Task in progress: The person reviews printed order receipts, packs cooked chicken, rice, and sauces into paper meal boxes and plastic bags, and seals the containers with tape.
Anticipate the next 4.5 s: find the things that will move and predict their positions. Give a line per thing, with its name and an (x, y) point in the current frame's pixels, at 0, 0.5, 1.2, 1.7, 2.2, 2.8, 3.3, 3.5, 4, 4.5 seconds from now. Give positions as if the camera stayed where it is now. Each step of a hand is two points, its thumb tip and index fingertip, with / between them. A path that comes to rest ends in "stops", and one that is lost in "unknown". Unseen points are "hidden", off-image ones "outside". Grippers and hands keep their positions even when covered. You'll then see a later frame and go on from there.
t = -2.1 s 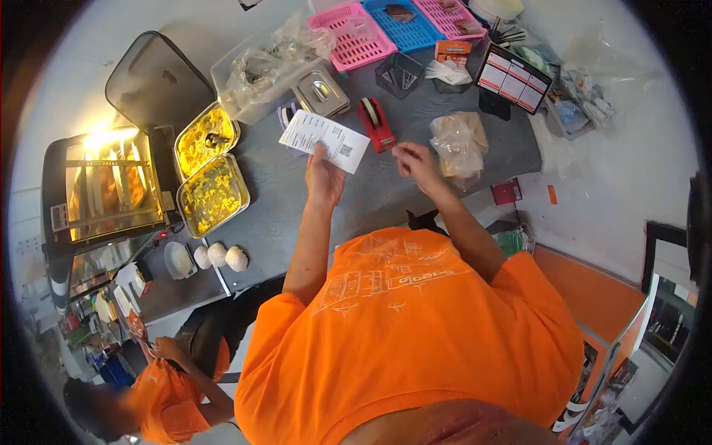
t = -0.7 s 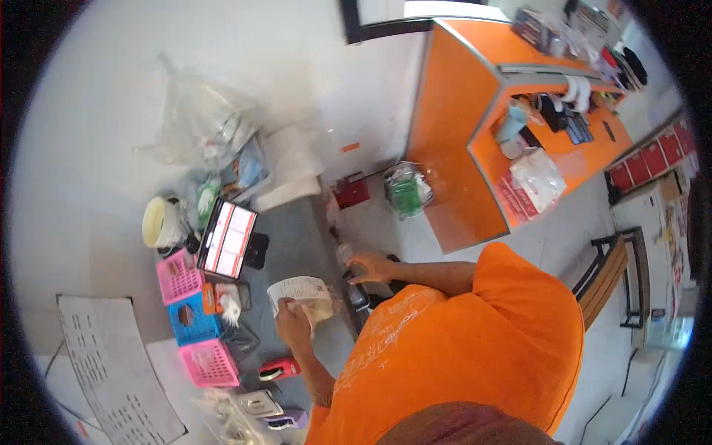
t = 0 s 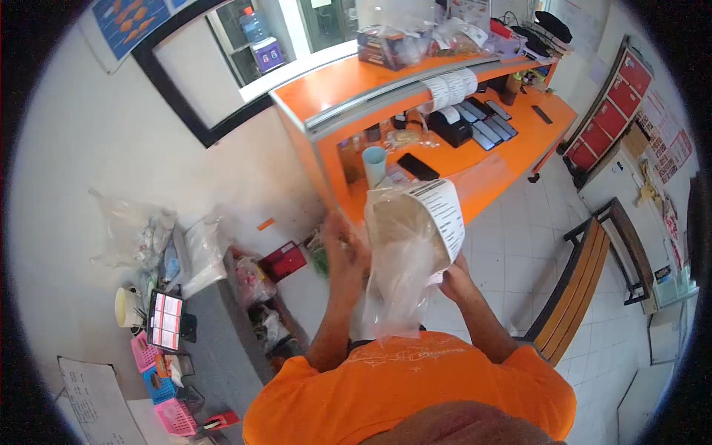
short white receipt with QR code: (445, 216) (396, 59) (351, 50) hidden hidden hidden (390, 42) stops
clear plastic bag with packed meal: (403, 243) (385, 53) (364, 59) hidden hidden hidden (365, 64) stops
long printed receipt strip: (449, 113) (449, 113) (449, 113) (449, 113) (449, 113) (449, 116) (476, 122) (487, 119) (497, 104) (462, 82)
left hand: (360, 247)/(347, 223) (362, 71)/(374, 77) (335, 61)/(331, 62) (472, 142)/(463, 138) (474, 185)/(463, 180) (463, 141)/(444, 124) (466, 138)/(450, 113) (465, 136)/(448, 115) (493, 73)/(489, 70) (438, 29)/(434, 26)
right hand: (429, 259)/(428, 234) (491, 197)/(481, 190) (482, 168)/(481, 158) (480, 139)/(477, 135) (467, 122)/(463, 116) (444, 111)/(436, 106) (501, 138)/(495, 136) (513, 137)/(506, 136) (512, 152)/(503, 149) (481, 141)/(472, 138)

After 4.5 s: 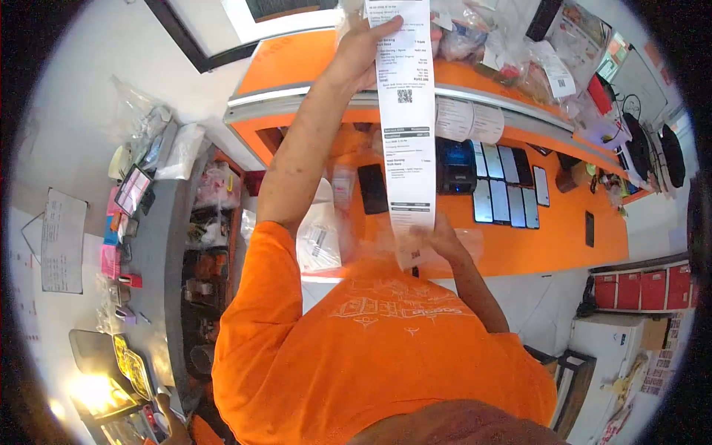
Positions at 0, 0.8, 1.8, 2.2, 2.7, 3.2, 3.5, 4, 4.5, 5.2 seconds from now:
long printed receipt strip: (406, 128) (376, 74) (386, 165) (449, 213) (498, 199) (500, 210) (497, 221) (467, 233) (481, 231) (491, 225)
curled white order receipt: (415, 115) (415, 115) (415, 115) (415, 115) (415, 115) (384, 109) (364, 105) (350, 117) stops
curled white order receipt: (453, 116) (453, 116) (453, 116) (453, 116) (453, 116) (453, 116) (453, 116) (409, 110) (388, 116) (388, 116)
curled white order receipt: (487, 122) (487, 122) (487, 122) (487, 122) (487, 122) (487, 122) (487, 122) (487, 122) (456, 126) (443, 117)
torn white receipt with QR code: hidden hidden (386, 181) (500, 155) (516, 150) (514, 134) (514, 134) (514, 134) (514, 134) (533, 147)
left hand: (401, 21)/(415, 15) (385, 127)/(386, 99) (382, 206)/(369, 179) (496, 148)/(496, 108) (526, 145)/(516, 116) (410, 120)/(390, 94) (411, 112)/(384, 85) (438, 123)/(417, 94) (481, 136)/(460, 101) (520, 133)/(514, 120)
right hand: (408, 221)/(407, 207) (377, 148)/(375, 145) (392, 181)/(387, 179) (491, 184)/(485, 187) (522, 160)/(503, 165) (525, 201)/(513, 206) (514, 208)/(507, 210) (511, 229)/(511, 222) (517, 234)/(517, 227) (519, 239)/(519, 232)

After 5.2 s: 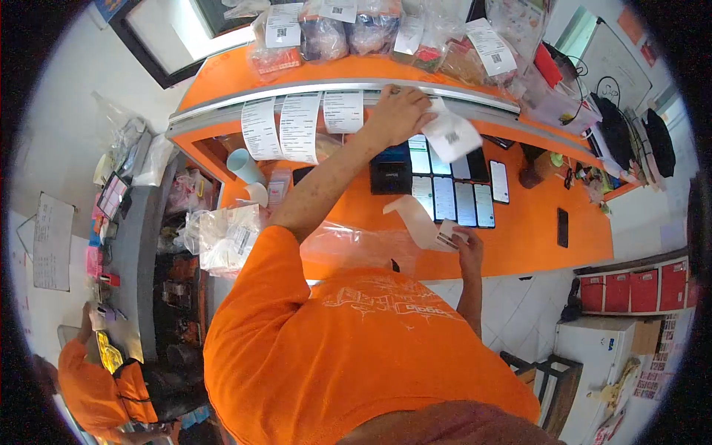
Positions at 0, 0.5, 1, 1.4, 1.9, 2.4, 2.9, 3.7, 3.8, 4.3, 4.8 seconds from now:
long printed receipt strip: (421, 224) (471, 199) (433, 136) (436, 105) (428, 188) (466, 97) (442, 86) (436, 82) (437, 79) (431, 134) (438, 145)
torn white receipt with QR code: (449, 130) (384, 108) stops
small white order slip: hidden hidden hidden hidden (444, 140) (447, 145) (442, 146) (424, 161) (422, 165) (429, 174) (437, 182)
white order slip: hidden hidden hidden hidden hidden hidden hidden (404, 177) (408, 178) (392, 181) (366, 188)
left hand: (429, 116)/(425, 103) (439, 150)/(433, 135) (435, 107)/(436, 87) (439, 136)/(448, 109) (436, 171)/(447, 165) (443, 91)/(454, 101) (437, 100)/(431, 71) (443, 132)/(443, 103) (432, 125)/(440, 104) (418, 150)/(426, 122) (423, 130)/(425, 102)
right hand: (454, 238)/(455, 230) (475, 198)/(482, 180) (443, 156)/(441, 156) (428, 155)/(425, 158) (462, 155)/(448, 149) (454, 142)/(451, 138) (441, 146)/(446, 138) (413, 160)/(411, 157) (424, 164)/(425, 159) (436, 156)/(431, 157) (449, 171)/(441, 172)

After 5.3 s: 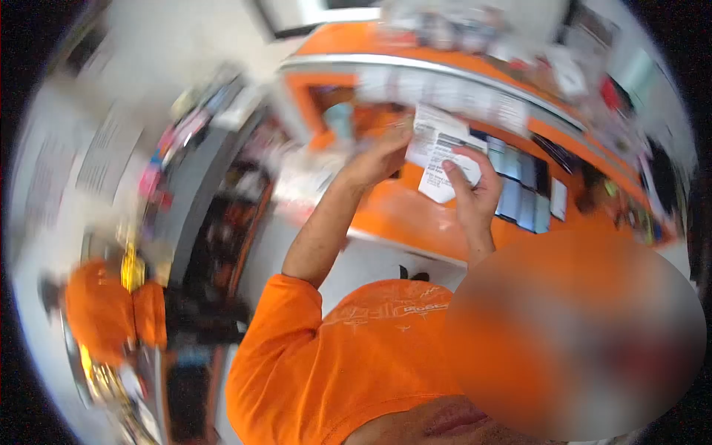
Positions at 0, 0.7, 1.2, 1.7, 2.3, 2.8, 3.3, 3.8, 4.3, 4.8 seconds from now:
small white order slip: (449, 167) (268, 196) (266, 266) (345, 354) (253, 324) (221, 291) (208, 301) stops
white order slip: (428, 129) (210, 319) (322, 354) (365, 384) (334, 396) (300, 385) (263, 368) (277, 349) (287, 321) (284, 323)
open meal box with rice and chicken: hidden (272, 330) (272, 330) (272, 330) (272, 330) (272, 330) (272, 330) (277, 311) (290, 303) (279, 313)
sliding glass warmer door: hidden hidden hidden (246, 335) (246, 335) (246, 335) (246, 335) (246, 335) (246, 335) (235, 317)
left hand: (411, 128)/(436, 122) (201, 322)/(208, 280) (322, 357)/(315, 352) (366, 386)/(361, 387) (333, 399)/(328, 399) (299, 389)/(295, 388) (262, 371)/(256, 371) (278, 350)/(273, 346) (291, 322)/(284, 318) (286, 345)/(279, 346)
right hand: (449, 167)/(456, 153) (271, 184)/(252, 174) (271, 259)/(268, 259) (343, 346)/(340, 350) (260, 326)/(256, 325) (223, 292)/(219, 286) (256, 305)/(258, 302) (292, 307)/(292, 303) (303, 294)/(302, 292) (250, 293)/(248, 288)

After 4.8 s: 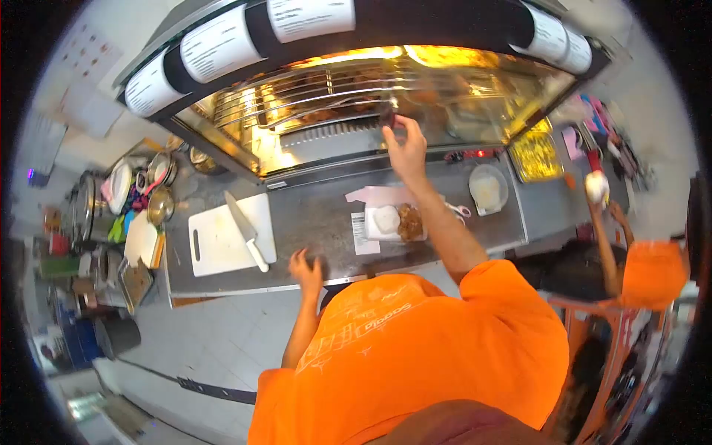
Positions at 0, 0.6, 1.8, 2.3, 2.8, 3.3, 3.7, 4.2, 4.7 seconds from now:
sliding glass warmer door: (317, 120) (238, 143) hidden hidden hidden hidden (192, 148) (222, 121) (325, 54)
left hand: (318, 261)/(306, 251) (290, 347)/(282, 350) (177, 337)/(178, 336) (119, 295)/(119, 294) (106, 256)/(107, 254) (137, 230)/(136, 228) (159, 285)/(159, 281) (199, 261)/(196, 244) (188, 295)/(183, 287)
right hand: (389, 131)/(397, 118) (299, 149)/(307, 130) (138, 250)/(136, 241) (137, 252)/(137, 247) (213, 131)/(212, 132) (140, 211)/(139, 211) (156, 239)/(155, 243) (200, 158)/(223, 153) (244, 107)/(258, 80)

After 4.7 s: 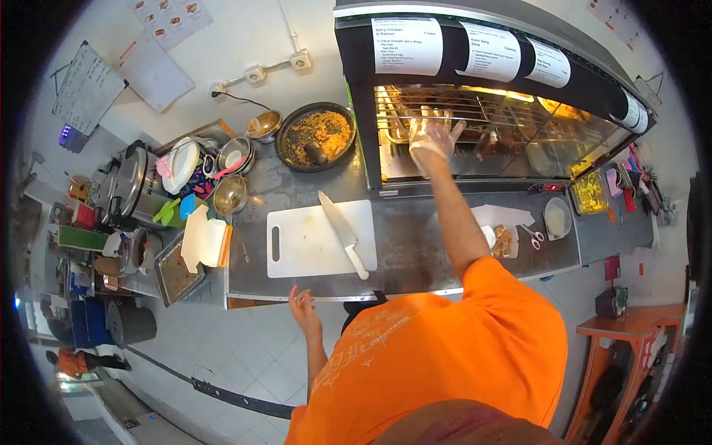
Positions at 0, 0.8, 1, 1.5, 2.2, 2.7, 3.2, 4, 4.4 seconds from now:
fried chicken piece: hidden (483, 114) (470, 116) (403, 183) (300, 137) stops
dark stone pestle: (314, 152) (314, 152) (314, 152) (314, 152) (304, 149) (281, 107) (293, 127) (296, 148) (306, 155)
left hand: (306, 295)/(296, 286) (305, 286)/(298, 279) (310, 282)/(306, 275) (294, 307)/(293, 302) (265, 328)/(268, 328) (267, 327)/(269, 330) (264, 321)/(266, 322) (271, 332)/(271, 331) (282, 342)/(281, 338)
right hand: (417, 126)/(430, 107) (468, 102)/(481, 98) (458, 111)/(467, 103) (388, 177)/(398, 172) (297, 152)/(304, 135) (273, 100)/(283, 92) (288, 122)/(298, 113) (302, 146)/(311, 142) (482, 149)/(502, 152)

